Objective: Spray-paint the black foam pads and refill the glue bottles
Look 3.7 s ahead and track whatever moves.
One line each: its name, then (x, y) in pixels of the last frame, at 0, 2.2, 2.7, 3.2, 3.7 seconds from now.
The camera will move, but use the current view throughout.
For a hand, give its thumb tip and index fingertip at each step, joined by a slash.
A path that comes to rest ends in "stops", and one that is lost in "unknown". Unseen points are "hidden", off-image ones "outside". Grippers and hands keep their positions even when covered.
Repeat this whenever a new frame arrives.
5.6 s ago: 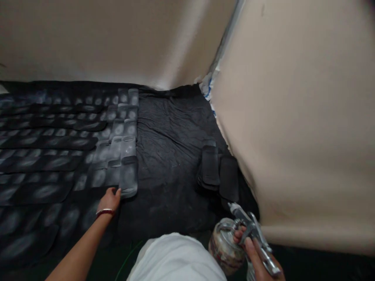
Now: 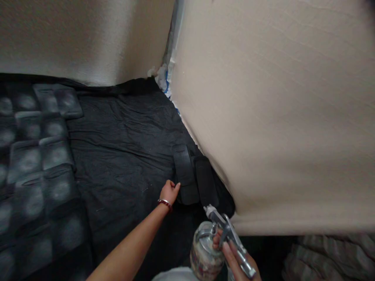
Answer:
metal spray gun with cup: (218, 242) hidden hidden (216, 240) (234, 260)
black foam pad: (183, 166) (127, 147) (69, 129) (73, 127) (73, 127)
left hand: (178, 184)/(174, 187) (118, 167)/(117, 162) (59, 141)/(57, 140) (169, 187)/(167, 190) (186, 202)/(186, 205)

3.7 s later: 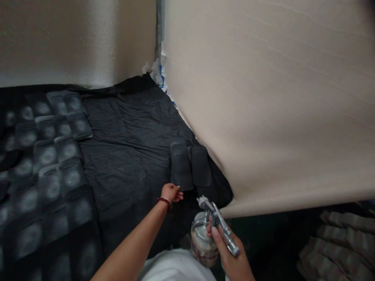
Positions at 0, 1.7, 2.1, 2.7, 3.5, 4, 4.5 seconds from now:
metal spray gun with cup: (211, 230) hidden (198, 219) (212, 234) (208, 225) (203, 223) (198, 222)
black foam pad: (182, 166) hidden (84, 147) stops
black foam pad: hidden (178, 167) (178, 167) (180, 164) (179, 164) (155, 165) (85, 174)

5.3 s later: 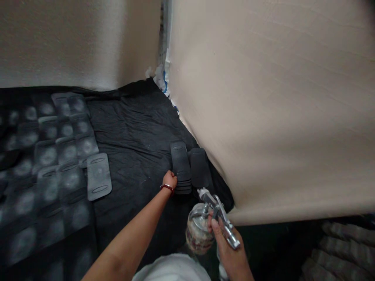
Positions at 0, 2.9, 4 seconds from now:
metal spray gun with cup: (209, 222) (201, 233) (210, 224)
black foam pad: (98, 176) (88, 175) (92, 176)
black foam pad: (180, 160) (104, 212) (104, 212)
black foam pad: hidden (173, 163) (179, 159)
left hand: (175, 178)/(174, 177) (97, 183)/(97, 185) (176, 178)/(175, 177)
right hand: (213, 221)/(208, 218) (205, 233)/(203, 229) (214, 220)/(209, 218)

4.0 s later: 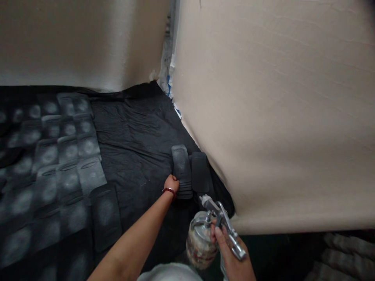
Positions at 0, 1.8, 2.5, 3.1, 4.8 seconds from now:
metal spray gun with cup: (212, 232) (222, 247) (224, 247) (226, 233) hidden
black foam pad: (181, 162) (104, 276) (103, 246) stops
left hand: (177, 182)/(176, 181) outside (158, 203)/(159, 204) (177, 180)/(175, 179) unknown
right hand: (216, 228)/(211, 226) (228, 247)/(225, 243) (231, 244)/(222, 241) (232, 229)/(224, 225) unknown

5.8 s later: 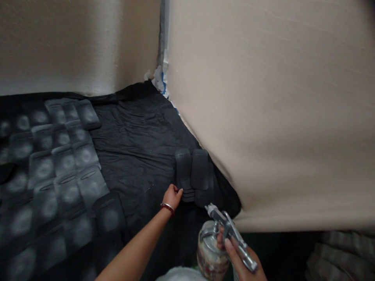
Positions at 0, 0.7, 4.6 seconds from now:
black foam pad: (184, 168) (184, 166) (100, 135)
left hand: (180, 189)/(177, 191) (185, 188)/(183, 185) (177, 185)/(173, 187)
right hand: (225, 242)/(219, 237) (233, 239)/(225, 233) (228, 238)/(223, 232)

